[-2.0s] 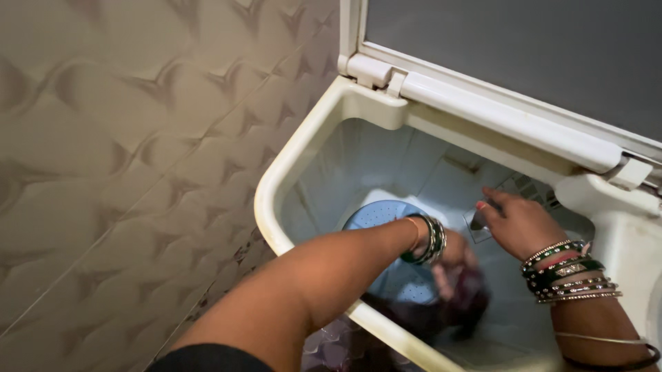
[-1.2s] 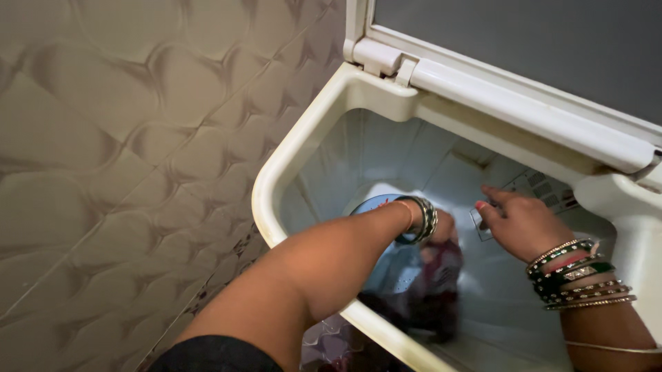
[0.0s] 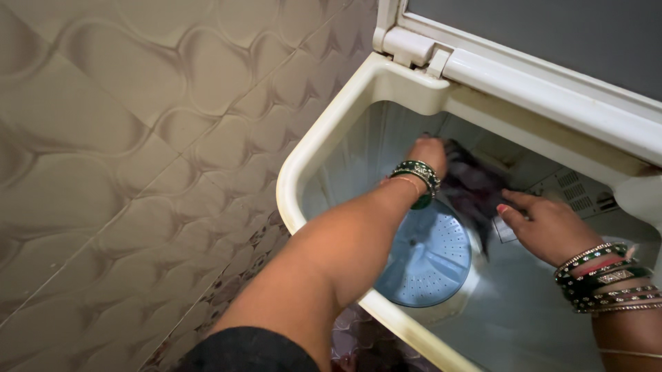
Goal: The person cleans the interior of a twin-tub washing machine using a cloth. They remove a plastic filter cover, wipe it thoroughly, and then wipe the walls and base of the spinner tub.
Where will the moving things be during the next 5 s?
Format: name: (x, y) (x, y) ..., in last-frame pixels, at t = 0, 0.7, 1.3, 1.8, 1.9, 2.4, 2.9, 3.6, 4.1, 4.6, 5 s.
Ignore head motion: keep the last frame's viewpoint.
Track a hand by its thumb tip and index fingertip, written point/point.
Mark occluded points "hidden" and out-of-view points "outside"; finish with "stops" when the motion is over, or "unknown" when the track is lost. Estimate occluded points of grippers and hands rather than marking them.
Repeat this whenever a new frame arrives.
dark maroon and grey checked cloth: (471, 186) (502, 246) (426, 284) (439, 178) (384, 167) (504, 258) (406, 241) (366, 189) (479, 216) (414, 253) (471, 199)
left hand: (441, 160)/(442, 154) (471, 187)/(480, 176) (450, 244)/(448, 247) (416, 173)/(414, 169) (412, 201)/(409, 198) (469, 194)/(477, 180) (418, 224)/(421, 222) (405, 215)/(405, 213) (447, 169)/(448, 169) (429, 230)/(432, 236) (439, 155)/(438, 151)

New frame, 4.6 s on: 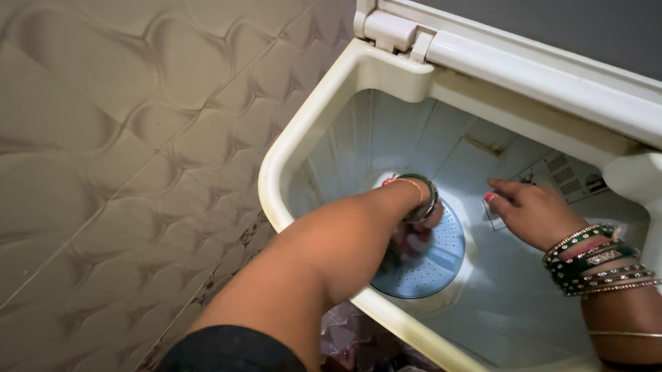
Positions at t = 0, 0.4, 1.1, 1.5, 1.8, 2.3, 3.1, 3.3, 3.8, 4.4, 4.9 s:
dark maroon and grey checked cloth: (408, 244) (464, 187) (472, 249) (359, 165) (439, 265) (418, 184) (369, 154) (397, 222) (453, 183) (486, 261) (362, 175)
left hand: (422, 220)/(425, 226) (430, 143)/(428, 140) (455, 184)/(460, 188) (403, 184)/(401, 188) (450, 213)/(452, 220) (401, 168)/(401, 170) (395, 176)/(390, 177) (403, 204)/(399, 207) (414, 157)/(412, 155) (471, 207)/(476, 204) (409, 188)/(405, 187)

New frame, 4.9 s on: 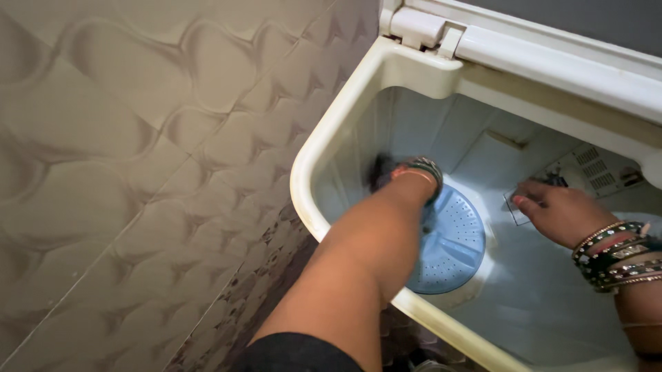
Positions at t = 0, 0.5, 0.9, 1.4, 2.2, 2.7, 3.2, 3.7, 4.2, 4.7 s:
dark maroon and grey checked cloth: (382, 172) (517, 239) (385, 180) (502, 200) (509, 192) (371, 206) (465, 191) (479, 255) (388, 165) (507, 230)
left hand: (430, 184)/(425, 184) (491, 178)/(484, 177) (420, 206)/(421, 194) (469, 157)/(475, 153) (481, 160)/(482, 158) (446, 224)/(436, 219) (435, 159)/(430, 162) (484, 215)/(481, 218) (433, 184)/(423, 182) (483, 180)/(472, 174)
right hand: (518, 200)/(522, 190) (530, 194)/(541, 169) (525, 208)/(529, 197) (522, 210)/(530, 194) (519, 209)/(525, 199) (521, 208)/(527, 196) (519, 208)/(526, 197) (521, 204)/(525, 191) (521, 204)/(522, 200) (518, 205)/(523, 191)

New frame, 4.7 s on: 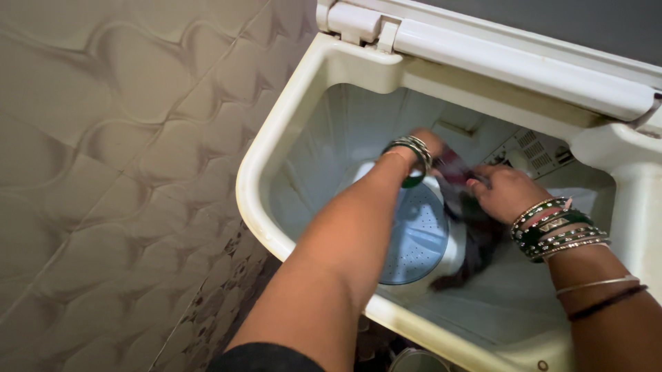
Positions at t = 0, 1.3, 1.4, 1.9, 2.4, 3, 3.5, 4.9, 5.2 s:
dark maroon and grey checked cloth: (468, 207) (328, 194) (397, 228) (413, 173) (461, 238) (412, 235) (420, 170) (471, 232) (408, 171)
left hand: (441, 161)/(431, 156) (383, 198)/(377, 191) (410, 211)/(405, 207) (383, 169)/(378, 165) (451, 183)/(452, 186) (424, 206)/(421, 210) (393, 147)/(389, 147) (448, 174)/(446, 178) (386, 165)/(381, 163)

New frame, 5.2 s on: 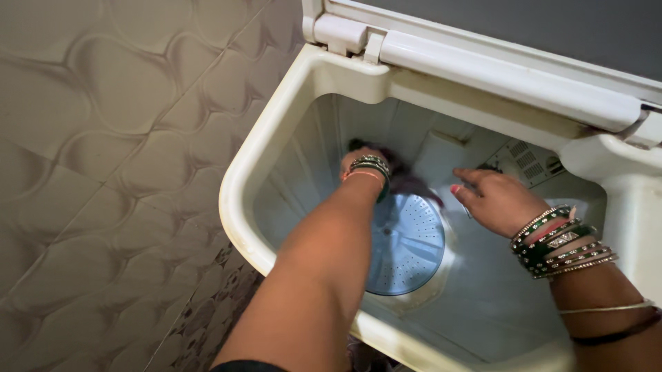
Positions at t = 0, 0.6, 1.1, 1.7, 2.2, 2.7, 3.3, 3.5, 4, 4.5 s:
dark maroon and grey checked cloth: (401, 178) (464, 217) (404, 236) (407, 187) (468, 245) (394, 233) (417, 191) (396, 233) (424, 183) (440, 257)
left hand: (378, 172)/(374, 170) (424, 154)/(422, 158) (421, 216)/(416, 218) (383, 172)/(381, 169) (444, 173)/(447, 174) (405, 214)/(402, 215) (391, 184)/(391, 178) (401, 211)/(414, 215) (387, 158)/(383, 154) (450, 200)/(452, 210)

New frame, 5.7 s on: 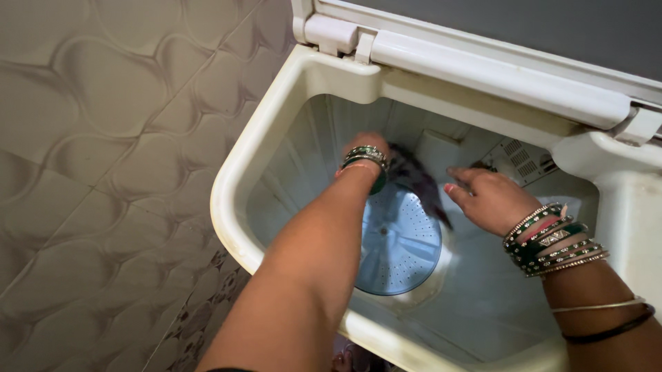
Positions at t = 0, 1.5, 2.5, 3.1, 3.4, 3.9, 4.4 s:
dark maroon and grey checked cloth: (415, 178) (456, 206) (418, 190) (464, 236) (404, 179) (461, 238) (328, 200)
left hand: (383, 151)/(378, 150) (420, 150)/(420, 151) (382, 160)/(379, 159) (433, 171)/(431, 176) (376, 180)/(372, 177) (441, 180)/(442, 187) (390, 210)/(388, 209)

